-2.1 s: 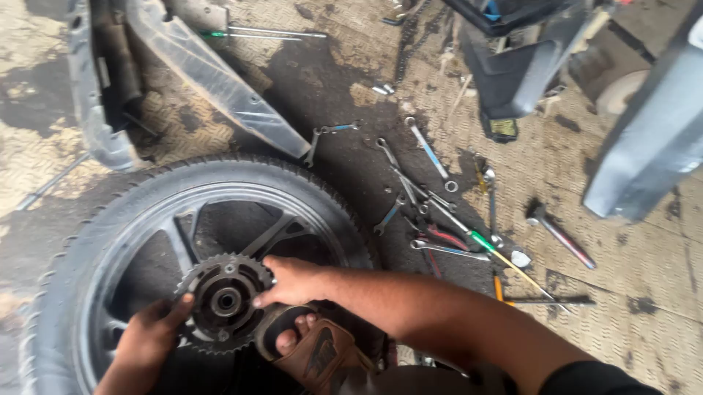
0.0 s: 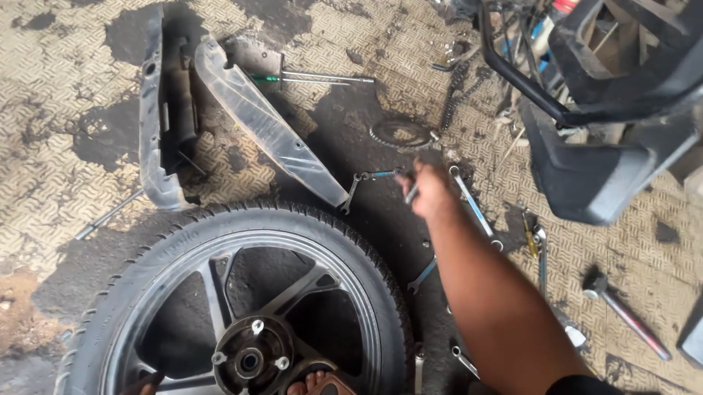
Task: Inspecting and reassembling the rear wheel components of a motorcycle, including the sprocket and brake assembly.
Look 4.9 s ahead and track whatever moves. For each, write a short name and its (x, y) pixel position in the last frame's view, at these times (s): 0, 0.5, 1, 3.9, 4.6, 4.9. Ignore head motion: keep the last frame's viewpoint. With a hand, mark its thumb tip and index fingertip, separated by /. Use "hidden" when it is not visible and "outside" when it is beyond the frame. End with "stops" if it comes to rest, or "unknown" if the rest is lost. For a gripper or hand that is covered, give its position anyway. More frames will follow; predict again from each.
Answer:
toothed steel sprocket: (401, 134) (389, 126) stops
four-stud metal sprocket carrier: (252, 358) (252, 358) (252, 358) (252, 358) (242, 352) (231, 346)
right hand: (419, 164)/(415, 163) (407, 275)/(414, 270) (413, 291)/(422, 291) (351, 365)/(350, 355) (347, 382)/(344, 365) (337, 359)/(341, 345)

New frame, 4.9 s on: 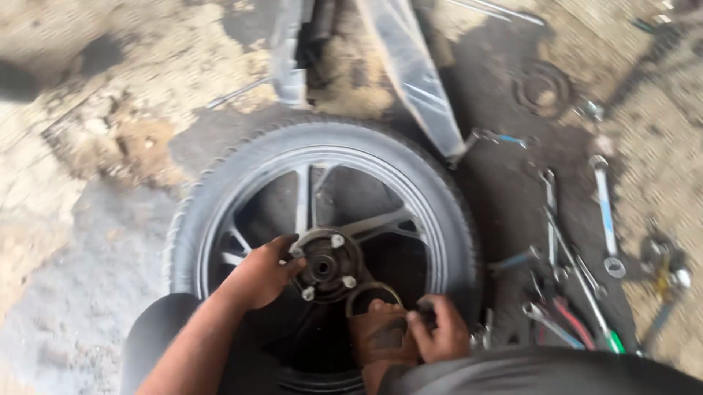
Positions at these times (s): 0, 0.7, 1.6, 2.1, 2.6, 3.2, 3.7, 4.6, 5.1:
four-stud metal sprocket carrier: (324, 266) (328, 273) (248, 201) (252, 192) (239, 188) (229, 192) (230, 194) (228, 187) (245, 202)
black rubber cush-drive dampers: hidden hidden (309, 247) (299, 253) (302, 252) (414, 186) (491, 139) (508, 103) (508, 103)
left hand: (304, 261)/(292, 237) (327, 307)/(312, 239) (223, 206)/(250, 196) (215, 198)/(254, 191) (208, 196)/(244, 191) (189, 202)/(236, 182) (194, 198)/(232, 184) (181, 193)/(236, 185) (209, 199)/(244, 189)
right hand: (409, 318)/(416, 307) (352, 296)/(334, 232) (360, 216)/(360, 184) (338, 261)/(308, 234) (306, 255)/(317, 240) (296, 279)/(295, 249) (506, 120)/(506, 131) (336, 289)/(344, 257) (317, 301)/(299, 261)

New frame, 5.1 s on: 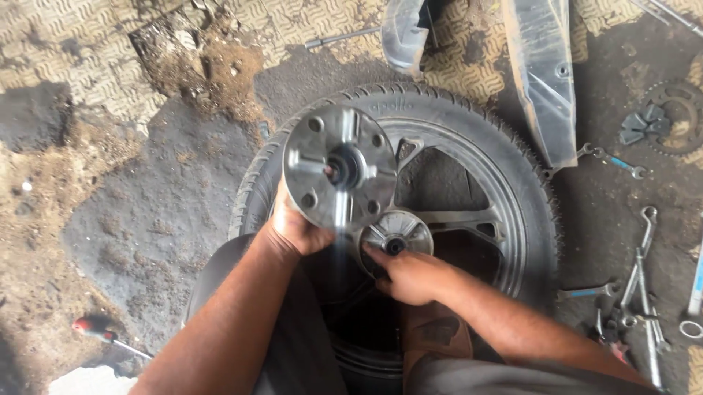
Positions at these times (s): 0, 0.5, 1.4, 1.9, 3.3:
four-stud metal sprocket carrier: (339, 168) (351, 185) (389, 246) (398, 248) (385, 221)
black rubber cush-drive dampers: (407, 272) (420, 271) (675, 83) stops
left hand: (318, 160)/(349, 156) (325, 168)/(356, 180) (395, 272)/(385, 215) (400, 265)/(421, 229) (289, 272)/(296, 251)
right hand: (383, 286)/(369, 240) (417, 275)/(419, 252) (526, 254)/(563, 232) (525, 261)/(562, 242) outside

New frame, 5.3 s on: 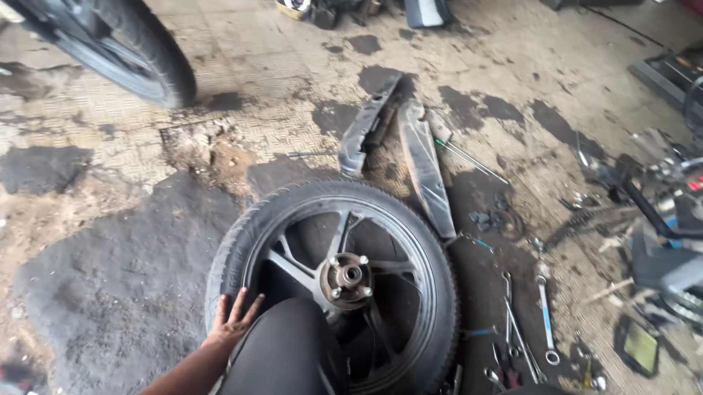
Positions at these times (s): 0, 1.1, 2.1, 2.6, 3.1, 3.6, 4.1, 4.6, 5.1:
drum brake plate with shoes: hidden (450, 289) (492, 327) (481, 328) (478, 285) (461, 276) (448, 272) (449, 304) (455, 304)
left hand: (251, 346)/(270, 317) (323, 308)/(310, 289) (463, 282)/(480, 260) (454, 279)/(473, 264) (416, 259)/(451, 273) (398, 242)/(439, 247) (385, 231)/(436, 242) (404, 242)/(439, 264) (401, 244)/(450, 266)
right hand: outside/(597, 370) (449, 298)/(481, 263) (502, 322)/(524, 286) (493, 320)/(511, 285) (491, 289)/(515, 261) (526, 293)/(509, 259) (518, 286)/(489, 261) (528, 304)/(508, 282) (551, 310)/(482, 269)

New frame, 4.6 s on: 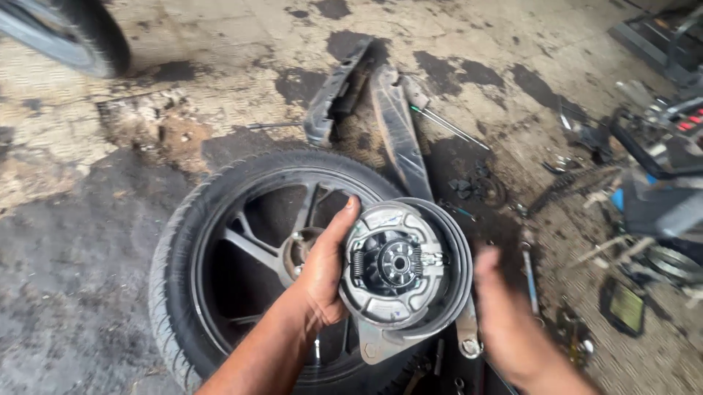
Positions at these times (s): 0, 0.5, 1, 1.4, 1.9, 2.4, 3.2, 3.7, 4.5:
drum brake plate with shoes: (402, 264) (406, 263) (405, 272) (403, 269) (402, 281) (413, 283) (452, 337) outside outside
left hand: (351, 199)/(397, 223) (349, 201)/(409, 224) (355, 208)/(409, 232) (354, 212)/(407, 237) (349, 209)/(388, 229) (352, 208)/(381, 216) (425, 287)/(419, 288) (410, 258)/(402, 245) (323, 338)/(303, 341)
right hand: (498, 261)/(479, 241) (521, 260)/(445, 224) (505, 266)/(455, 238) (494, 260)/(468, 247) (461, 304)/(447, 251) (467, 316)/(466, 252) (462, 361)/(466, 317) outside outside/(448, 388)

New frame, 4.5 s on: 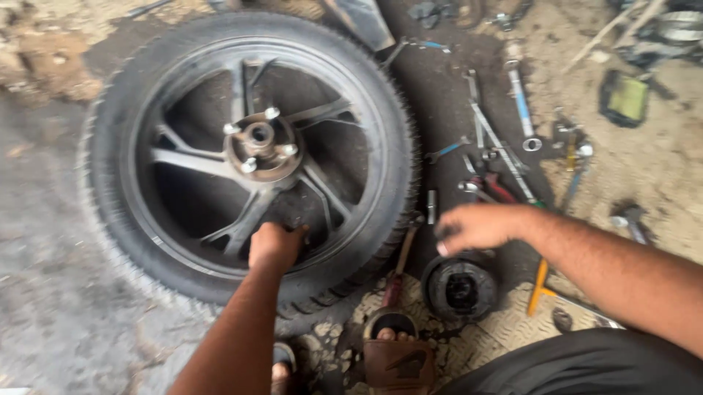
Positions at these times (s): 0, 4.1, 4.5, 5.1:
metal chain adjuster: hidden outside outside (259, 143)
right hand: (446, 252)/(443, 234) outside (413, 6)/(398, 20) (308, 114)/(302, 150)

